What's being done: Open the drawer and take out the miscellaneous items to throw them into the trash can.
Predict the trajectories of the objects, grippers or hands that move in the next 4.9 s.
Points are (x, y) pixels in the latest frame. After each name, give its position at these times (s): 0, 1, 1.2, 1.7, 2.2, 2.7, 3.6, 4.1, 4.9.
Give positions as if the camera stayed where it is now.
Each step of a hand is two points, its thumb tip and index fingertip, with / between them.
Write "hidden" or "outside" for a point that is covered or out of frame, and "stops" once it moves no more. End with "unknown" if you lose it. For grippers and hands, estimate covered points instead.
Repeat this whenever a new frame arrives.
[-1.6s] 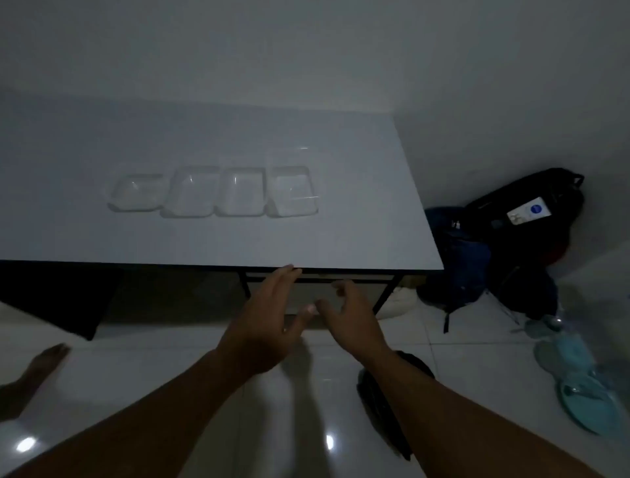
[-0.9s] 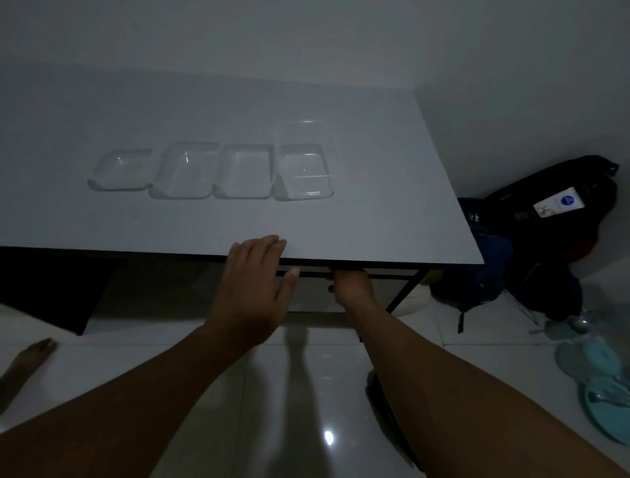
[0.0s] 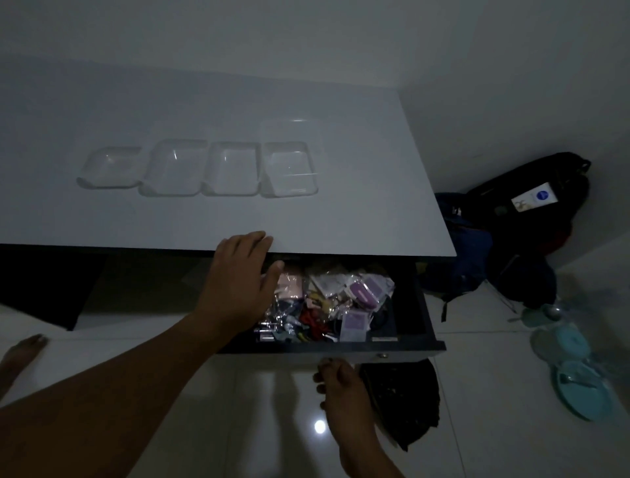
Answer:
black desk drawer: (327, 310) (325, 329) stops
bunch of clear and purple plastic packets: (354, 294) (341, 302) (340, 304) (339, 305) (345, 308) (366, 292) (390, 296) (389, 293) (379, 291)
crumpled clear plastic wrappers: (279, 294) (288, 314) (290, 311) (285, 311) (277, 290) (288, 287) (374, 349) (369, 353) (370, 353)
left hand: (277, 263)/(269, 240) (305, 334)/(297, 281) (302, 328)/(300, 285) (300, 324)/(290, 299) (278, 327)/(288, 307) (284, 300)/(296, 286) (360, 350)/(375, 352) (352, 351)/(366, 344) (357, 338)/(391, 335)
right hand: (326, 367)/(315, 374) (339, 339)/(349, 274) (331, 340)/(327, 280) (353, 310)/(341, 299) (364, 348)/(347, 317) (392, 291)/(386, 292) (423, 292)/(422, 294) (419, 293)/(410, 286) (416, 292)/(400, 290)

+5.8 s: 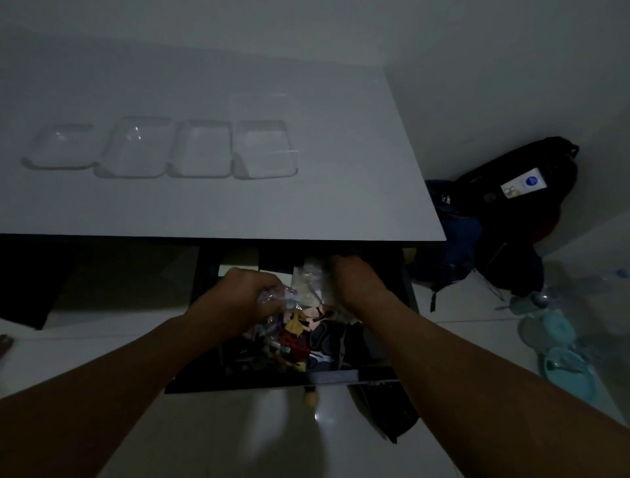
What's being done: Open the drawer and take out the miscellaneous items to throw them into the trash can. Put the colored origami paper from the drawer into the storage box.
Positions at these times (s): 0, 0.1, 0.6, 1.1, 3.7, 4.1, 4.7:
bunch of clear and purple plastic packets: (323, 279) (319, 282) (336, 280) (449, 276) hidden (378, 392) (378, 392)
crumpled clear plastic wrappers: (274, 299) (269, 300) (266, 299) (251, 259) hidden hidden hidden
left hand: (286, 301)/(282, 298) (284, 303)/(278, 298) (275, 304)/(273, 297) (264, 264)/(259, 256) unknown
right hand: (341, 276)/(333, 267) (338, 281)/(331, 270) (355, 284)/(346, 279) (446, 272)/(443, 265) unknown

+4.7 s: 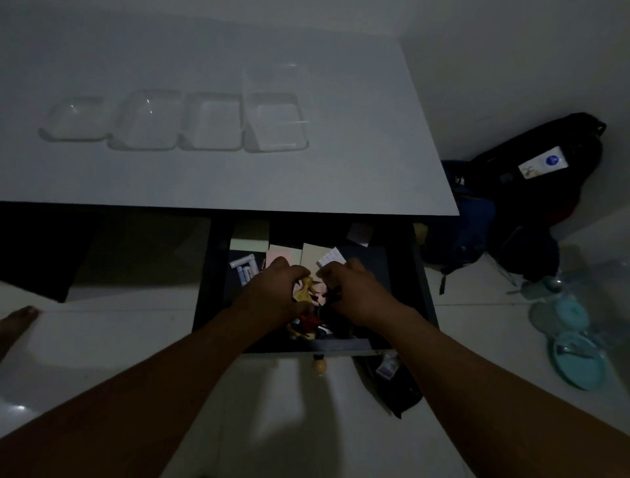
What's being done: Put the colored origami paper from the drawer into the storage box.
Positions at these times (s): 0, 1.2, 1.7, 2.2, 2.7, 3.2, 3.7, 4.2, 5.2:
yellow origami bunch: (302, 291) (265, 293) (259, 270) (249, 250) (306, 312) (308, 307) (259, 241) (253, 234) (244, 236)
red and pink origami bunch: (314, 309) (309, 291) (321, 275) (318, 273) (358, 275) (361, 273) (320, 282) (315, 291) (329, 266)
left hand: (311, 308)/(308, 271) (261, 307)/(260, 292) (259, 285)/(258, 276) (252, 266)/(248, 261) (293, 333)/(301, 319) (296, 310)/(289, 308) (253, 245)/(248, 246) (250, 243)/(240, 243) (239, 243)/(233, 244)
right hand: (327, 309)/(321, 273) (308, 302)/(311, 288) (323, 296)/(317, 269) (318, 288)/(317, 276) (353, 286)/(358, 280) (355, 280)/(359, 277) (320, 300)/(313, 277) (299, 308)/(304, 297) (313, 274)/(309, 270)

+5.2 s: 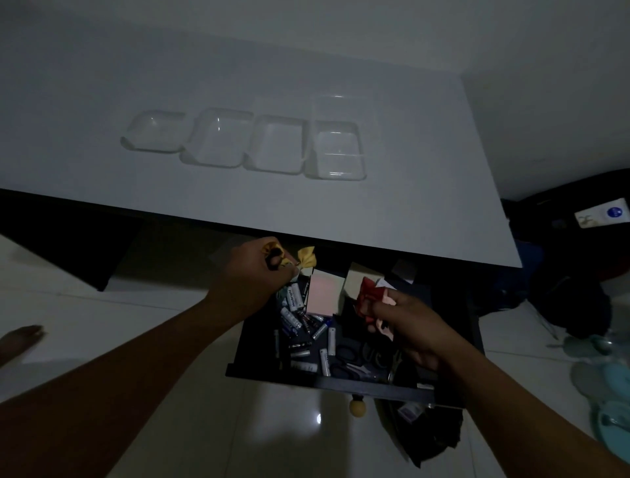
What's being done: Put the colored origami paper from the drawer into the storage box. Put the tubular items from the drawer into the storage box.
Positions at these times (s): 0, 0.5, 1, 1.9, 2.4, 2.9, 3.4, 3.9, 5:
yellow origami bunch: (295, 260) (319, 183) (339, 100) (339, 122) (340, 134) stops
red and pink origami bunch: (376, 302) (389, 218) (360, 123) (348, 149) stops
handful of white and blue batteries: (292, 309) (292, 309) (292, 309) (292, 309) (292, 309) (292, 309) (298, 313) (308, 320) (309, 305)
handful of dark and silver batteries: (323, 342) (323, 342) (323, 342) (323, 342) (323, 342) (323, 342) (323, 342) (325, 332) (319, 312)
left hand: (292, 268)/(287, 269) (327, 185)/(315, 188) (341, 106)/(334, 106) (359, 134)/(365, 105) (364, 216)/(360, 192) (314, 294)/(314, 270) (290, 315)/(305, 299) (298, 328)/(308, 299) (301, 317)/(309, 300)
right hand: (361, 309)/(355, 303) (386, 223)/(378, 217) (352, 119)/(363, 117) (385, 135)/(380, 113) (388, 233)/(385, 213) (359, 300)/(360, 283) (350, 343)/(338, 318) (332, 362)/(323, 311) (328, 323)/(322, 299)

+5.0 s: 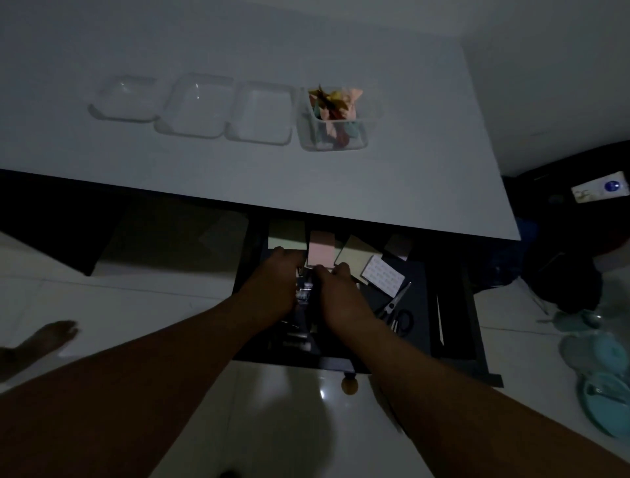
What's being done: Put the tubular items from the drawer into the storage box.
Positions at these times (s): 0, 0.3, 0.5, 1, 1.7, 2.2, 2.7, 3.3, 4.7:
handful of white and blue batteries: (299, 284) (299, 282) (299, 287) (302, 281) (304, 286) (299, 167) (266, 86) (263, 116) (255, 115)
handful of dark and silver batteries: (311, 291) (311, 289) (309, 292) (316, 283) (355, 282) (351, 140) (288, 73) (278, 98) (282, 112)
small bunch of silver batteries: (296, 339) (296, 339) (296, 339) (296, 339) (296, 339) (296, 339) (296, 339) hidden (301, 315)
left hand: (291, 296)/(299, 279) (290, 294)/(298, 281) (297, 294)/(301, 284) (293, 286)/(299, 283) (304, 294)/(307, 289) (299, 173)/(298, 160) (260, 91)/(259, 87) (257, 94)/(260, 81) (310, 317)/(321, 297)
right hand: (320, 301)/(313, 278) (307, 308)/(305, 274) (302, 304)/(302, 277) (317, 297)/(309, 281) (349, 294)/(339, 296) (333, 136)/(325, 139) (276, 72)/(281, 73) (269, 75)/(270, 71) (341, 322)/(328, 320)

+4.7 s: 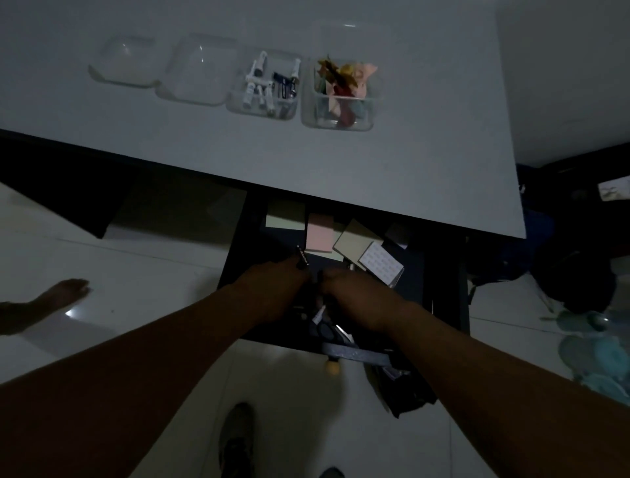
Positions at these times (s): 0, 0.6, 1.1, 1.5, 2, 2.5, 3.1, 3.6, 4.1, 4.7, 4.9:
small bunch of silver batteries: (294, 296) (306, 280) (305, 260) (301, 259) (303, 257) (294, 257) (255, 71) (248, 66) (266, 67) stops
small bunch of blue and white batteries: (320, 312) (361, 270) (350, 268) (332, 278) (328, 301) (339, 278) (300, 65) (268, 68) (268, 84) stops
left hand: (300, 299)/(314, 280) (299, 286)/(309, 269) (301, 274)/(306, 263) (296, 251)/(300, 257) (315, 271)/(306, 249) (310, 233)/(297, 260) (267, 18)/(256, 51) (252, 24)/(244, 47) (289, 212)/(277, 224) (312, 311)/(325, 315) (312, 310)/(319, 311)
right hand: (331, 306)/(319, 303) (363, 271)/(366, 264) (354, 270)/(359, 266) (324, 280)/(331, 277) (332, 307)/(325, 294) (327, 282)/(333, 291) (286, 54)/(285, 71) (270, 52)/(267, 43) (326, 150)/(322, 159) (386, 310)/(369, 302) (382, 303)/(365, 296)

